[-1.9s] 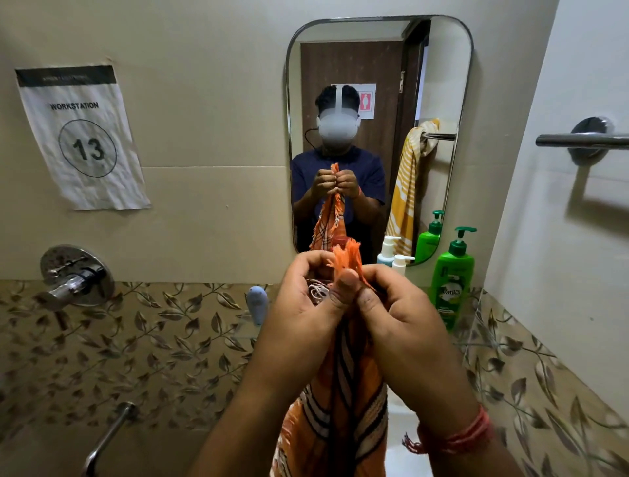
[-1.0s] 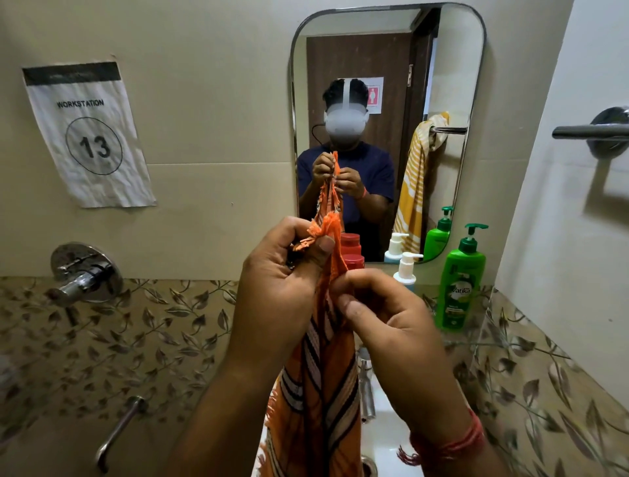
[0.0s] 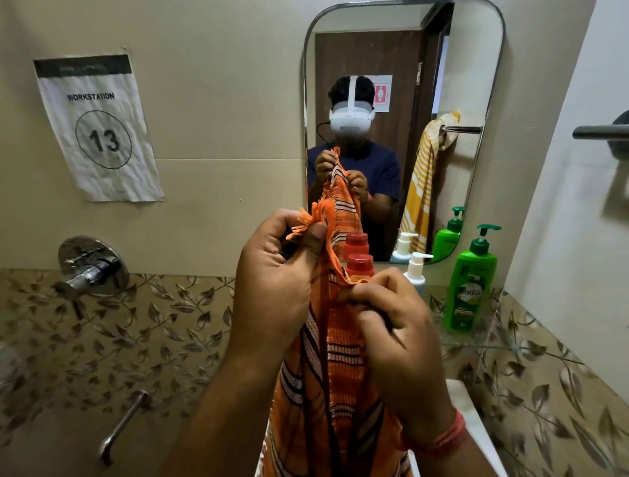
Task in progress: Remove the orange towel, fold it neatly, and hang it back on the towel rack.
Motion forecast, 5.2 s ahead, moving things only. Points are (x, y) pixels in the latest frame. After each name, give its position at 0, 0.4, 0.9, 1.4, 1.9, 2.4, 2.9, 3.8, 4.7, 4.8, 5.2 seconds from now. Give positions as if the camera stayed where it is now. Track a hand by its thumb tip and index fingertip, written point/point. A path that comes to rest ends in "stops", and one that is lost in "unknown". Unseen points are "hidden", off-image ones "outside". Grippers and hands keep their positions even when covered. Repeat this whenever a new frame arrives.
orange striped towel: (329, 369) (318, 383) (282, 398) (188, 437) outside outside outside outside outside outside outside
left hand: (325, 218)/(330, 221) (328, 217)/(331, 224) (300, 211)/(302, 224) (175, 210)/(174, 223) outside (1, 287)/outside (213, 267)/(204, 290) (267, 302)/(259, 304) (278, 274)/(277, 288) (285, 273)/(285, 285) (288, 256)/(289, 267)
right hand: (359, 302)/(338, 304) (314, 304)/(308, 308) (279, 318)/(266, 323) (180, 399)/(176, 424) outside outside (257, 425)/(245, 374) (327, 404)/(297, 379) (321, 372)/(304, 395) (291, 405)/(289, 393) (284, 411)/(302, 458)

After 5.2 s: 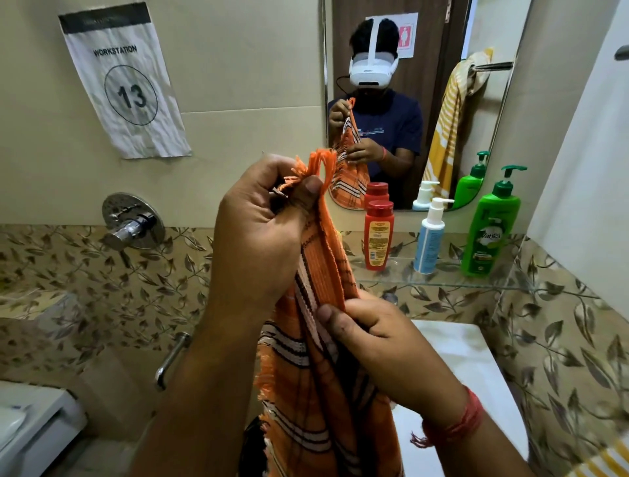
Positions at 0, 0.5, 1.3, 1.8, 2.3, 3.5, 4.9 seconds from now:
orange striped towel: (316, 349) (305, 337) (294, 343) (289, 337) (287, 338) (303, 332) (368, 387)
left hand: (318, 172)/(320, 177) (275, 152)/(278, 159) (264, 150)/(265, 159) (248, 148)/(251, 160) (260, 146)/(262, 157) (251, 131)/(248, 138) (387, 312)/(379, 273)
right hand: (317, 307)/(332, 347) (338, 374)/(348, 387) (299, 344)/(308, 346) (312, 348)/(317, 345) (286, 334)/(286, 319) (339, 349)/(349, 360) (380, 305)/(366, 299)

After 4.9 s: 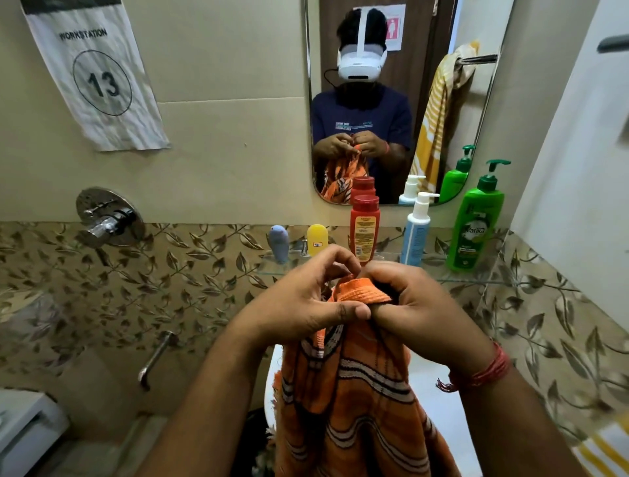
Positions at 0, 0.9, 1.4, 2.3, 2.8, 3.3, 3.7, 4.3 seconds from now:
orange striped towel: (349, 388) (356, 383) (359, 373) (344, 343) (333, 341) (321, 341) (294, 330) (286, 328)
left hand: (369, 311)/(362, 270) (358, 300)/(352, 305) (374, 305)/(377, 305) (337, 237)/(338, 249) (293, 215)/(294, 228) (234, 199)/(238, 211) (257, 190)/(264, 200) (247, 187)/(256, 195)
right hand: (362, 303)/(347, 298) (373, 303)/(391, 310) (386, 302)/(401, 312) (374, 297)/(354, 300) (365, 335)/(387, 353) (372, 369)/(405, 366) (338, 312)/(328, 306) (318, 346)/(312, 341)

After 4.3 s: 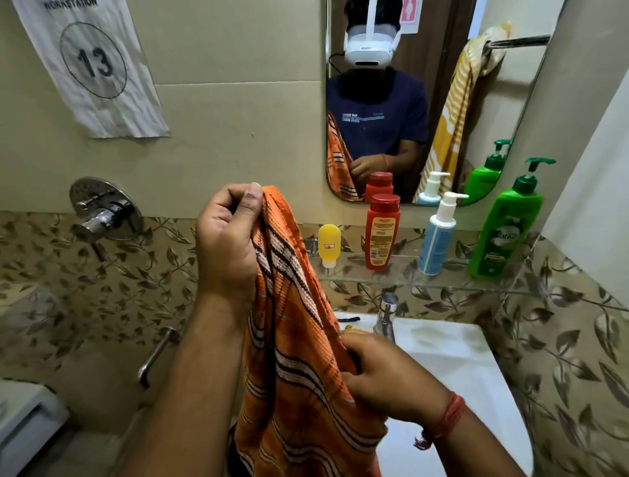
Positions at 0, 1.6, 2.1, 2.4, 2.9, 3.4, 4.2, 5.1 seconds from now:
orange striped towel: (300, 354) (384, 349) (380, 386) (376, 418) outside outside (388, 386) (389, 354)
left hand: (257, 188)/(268, 198) (242, 195)/(247, 209) unknown
right hand: (335, 369)/(327, 363) (580, 282)/(581, 287) unknown

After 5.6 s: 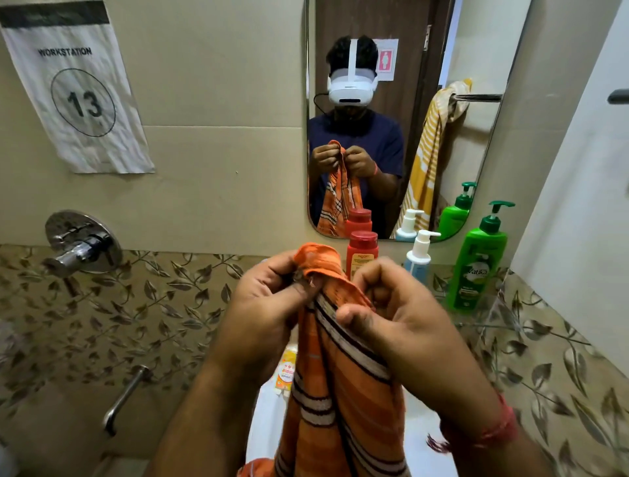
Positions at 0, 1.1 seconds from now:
orange striped towel: (342, 379) (384, 379)
left hand: (317, 281)/(332, 260) (220, 250)/(218, 212)
right hand: (333, 308)/(347, 301) (533, 316)/(516, 256)

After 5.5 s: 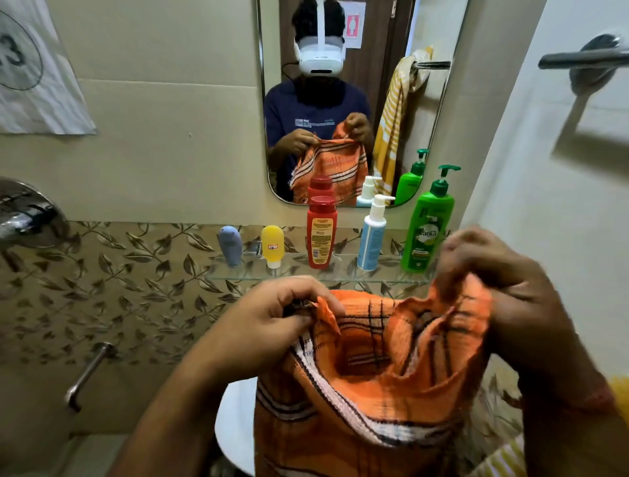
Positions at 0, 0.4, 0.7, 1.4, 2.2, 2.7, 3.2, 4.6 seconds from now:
orange striped towel: (369, 393) (339, 378) (342, 366) (368, 357) (331, 360) (320, 334) (318, 343) hidden
left hand: (309, 311)/(342, 308) (301, 272)/(317, 267) (289, 275)/(303, 279) (312, 287)/(322, 291) (313, 282)/(318, 283) (294, 267)/(300, 268) (300, 254)/(315, 248) unknown
right hand: (445, 290)/(444, 302) (388, 296)/(382, 317) (395, 277)/(390, 297) (426, 270)/(424, 292) (353, 300)/(353, 329) (352, 271)/(336, 289) (331, 289)/(319, 308) unknown

